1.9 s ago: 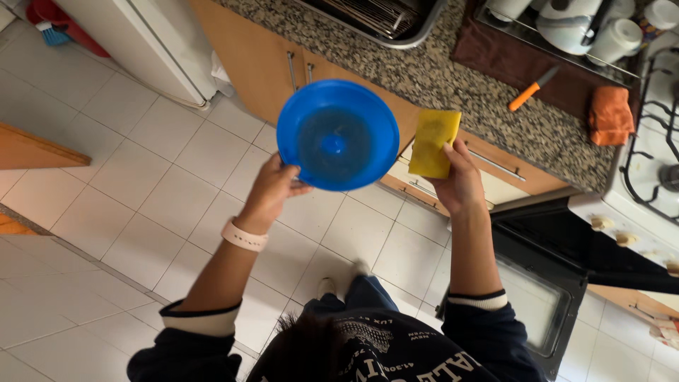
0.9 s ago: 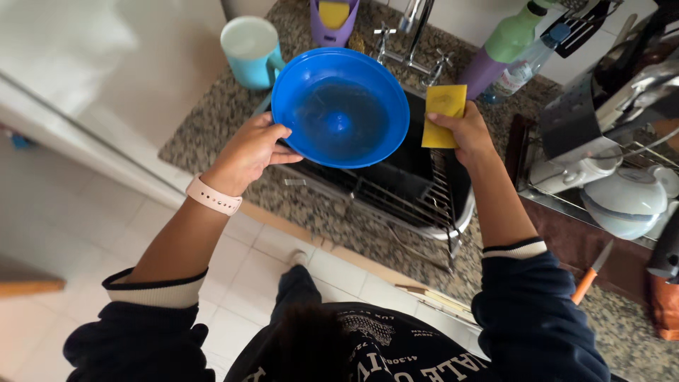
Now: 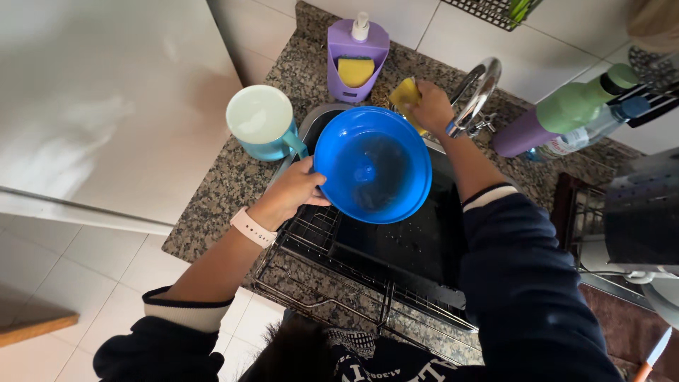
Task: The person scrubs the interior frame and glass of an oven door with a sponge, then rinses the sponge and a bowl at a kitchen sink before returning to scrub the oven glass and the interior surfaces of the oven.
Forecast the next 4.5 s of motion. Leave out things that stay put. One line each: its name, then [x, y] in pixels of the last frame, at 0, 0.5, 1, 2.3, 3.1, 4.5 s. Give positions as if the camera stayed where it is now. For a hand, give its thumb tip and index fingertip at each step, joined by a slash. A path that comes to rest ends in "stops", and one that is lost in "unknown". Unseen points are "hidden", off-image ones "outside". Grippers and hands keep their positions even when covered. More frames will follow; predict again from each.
blue plastic bowl: [372, 164] [388, 165] [396, 160] [402, 130] [389, 147] [376, 144]
yellow and green sponge: [406, 100] [409, 95] [416, 93] [410, 156] [404, 154] [412, 164]
left hand: [328, 178]/[323, 155] [342, 179]/[346, 158] [351, 173]/[355, 156] [352, 147]/[370, 108] [351, 154]/[348, 123] [344, 150]/[333, 120]
right hand: [404, 105]/[415, 85] [419, 90]/[409, 78] [431, 95]/[414, 75] [408, 145]/[407, 138] [393, 167]/[399, 141] [410, 161]/[401, 145]

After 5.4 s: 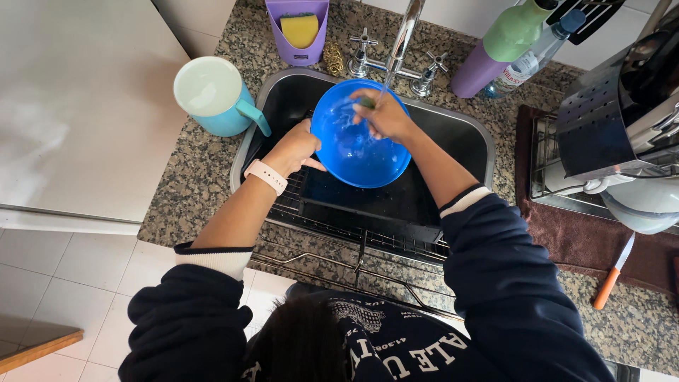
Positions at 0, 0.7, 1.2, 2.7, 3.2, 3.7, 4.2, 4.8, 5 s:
blue plastic bowl: [361, 136] [378, 132] [403, 130] [344, 124] [349, 107] [346, 111] [362, 131] [367, 133] [371, 137]
yellow and green sponge: [366, 103] [440, 147] hidden [365, 111] [371, 94] [374, 106] stops
left hand: [324, 148]/[311, 122] [332, 146]/[327, 129] [375, 110]/[377, 103] [313, 128]/[305, 110] [319, 124]/[315, 85] [321, 127]/[305, 94] [332, 123]/[314, 118] [341, 111]/[330, 101] [359, 92]/[353, 101]
right hand: [355, 108]/[354, 101] [416, 128]/[423, 126] [446, 106]/[435, 91] [368, 86]/[359, 90] [356, 93]/[360, 104] [369, 110]/[365, 84] [361, 90]/[364, 91] [363, 80]/[367, 105] [375, 81]/[367, 84]

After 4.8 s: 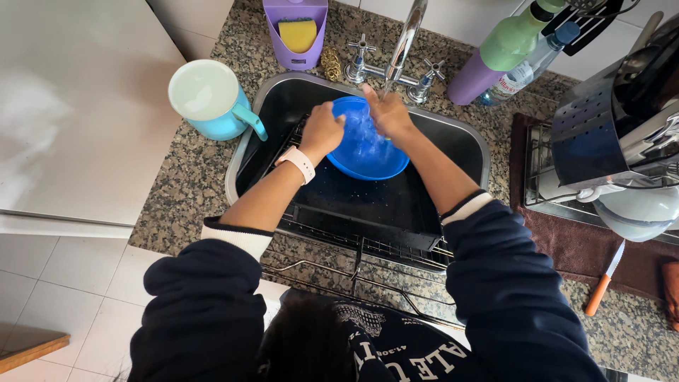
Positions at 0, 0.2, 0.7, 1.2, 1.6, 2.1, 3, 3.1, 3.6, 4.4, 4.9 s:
yellow and green sponge: [377, 117] [377, 116] [372, 119] [375, 121] [362, 119] [364, 116] hidden hidden hidden [390, 138] [365, 178]
left hand: [342, 118]/[330, 107] [361, 99]/[354, 108] [373, 116]/[360, 98] [373, 115]/[370, 96] [361, 117]/[353, 97] [369, 109]/[357, 105] [356, 116]/[353, 114] [357, 117]/[353, 114] [368, 128]/[367, 120] [388, 142]/[378, 127] [348, 164]/[350, 150]
right hand: [365, 87]/[368, 112] [378, 89]/[369, 91] [369, 129]/[371, 100] [361, 61]/[351, 42] [348, 46]/[353, 47] [354, 130]/[351, 80] [376, 97]/[387, 121] [379, 94]/[388, 118] [397, 74]/[402, 104] [397, 131]/[398, 104] [379, 191]/[391, 167]

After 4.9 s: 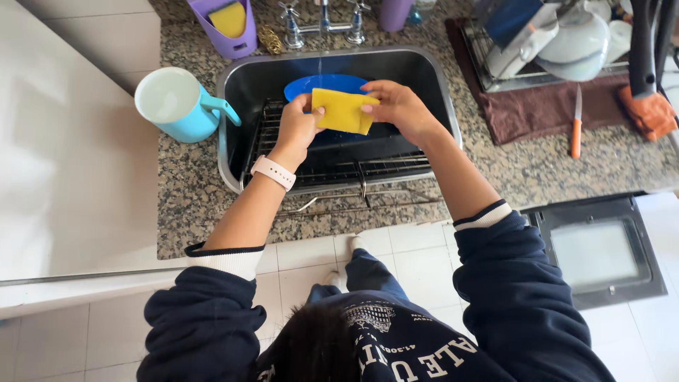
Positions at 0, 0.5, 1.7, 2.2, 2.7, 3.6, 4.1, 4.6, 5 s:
yellow and green sponge: [344, 111] [428, 106] outside outside outside [600, 221] [557, 239] [618, 243] [553, 259]
left hand: [325, 105]/[322, 96] [436, 109]/[413, 98] outside outside [631, 262]/[621, 260] [551, 232]/[532, 235] [538, 236]/[524, 238] [546, 240]/[529, 240] [537, 239]/[525, 240]
right hand: [359, 114]/[361, 92] [424, 137]/[441, 117] outside outside outside [600, 221]/[598, 215] [570, 249]/[565, 241] [613, 244]/[609, 237] [569, 262]/[563, 257]

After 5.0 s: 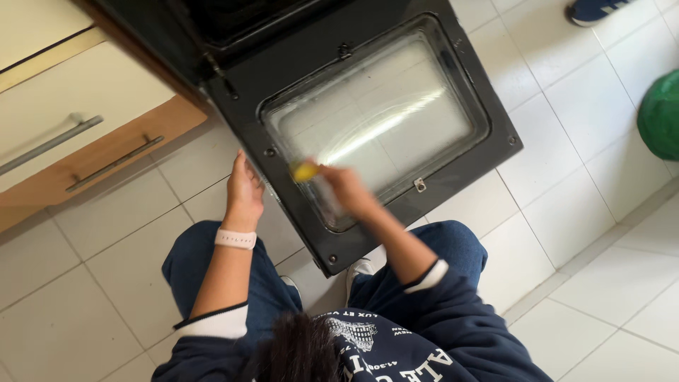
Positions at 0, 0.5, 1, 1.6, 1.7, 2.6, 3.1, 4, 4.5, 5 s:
yellow and green sponge: [306, 172] [432, 124] [456, 128] [425, 188] [418, 193] [316, 249] [483, 148] [415, 3] [303, 46] [259, 126]
left hand: [241, 148]/[250, 154] [260, 168]/[265, 168] [262, 175]/[266, 172] [278, 170]/[281, 176] [278, 169]/[281, 176] [273, 170]/[278, 180] [297, 173]/[261, 163] [283, 182]/[267, 171] [291, 173]/[261, 168] [295, 165]/[260, 165]
right hand: [336, 165]/[325, 159] [428, 136]/[423, 115] [448, 153]/[442, 135] [416, 196]/[414, 181] [405, 204]/[403, 187] [344, 245]/[328, 233] [468, 149]/[483, 131] [400, 11]/outside [302, 62]/[280, 46] [266, 130]/[240, 137]

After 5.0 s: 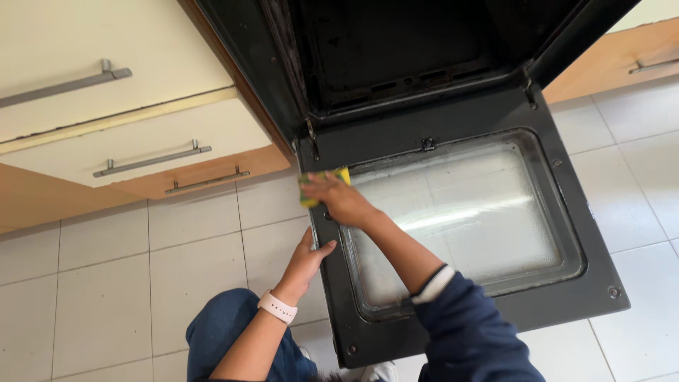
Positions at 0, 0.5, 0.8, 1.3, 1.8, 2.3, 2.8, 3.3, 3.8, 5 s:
yellow and green sponge: [323, 186] [503, 86] [483, 88] [332, 119] [307, 113] [272, 81] outside [278, 104] [334, 132] [602, 43]
left hand: [341, 233]/[311, 220] [337, 219]/[307, 192] [334, 219]/[307, 192] [335, 220]/[307, 194] [335, 219]/[307, 193] [334, 219]/[308, 192] [328, 223]/[308, 193] [335, 219]/[307, 194] [340, 214]/[309, 181] [253, 102]/[237, 117]
right hand: [327, 191]/[303, 190] [495, 98]/[503, 80] [473, 91]/[470, 74] [337, 126]/[327, 113] [298, 118]/[301, 120] [269, 90]/[265, 86] outside [287, 118]/[270, 94] [343, 147]/[346, 116] [576, 65]/[599, 60]

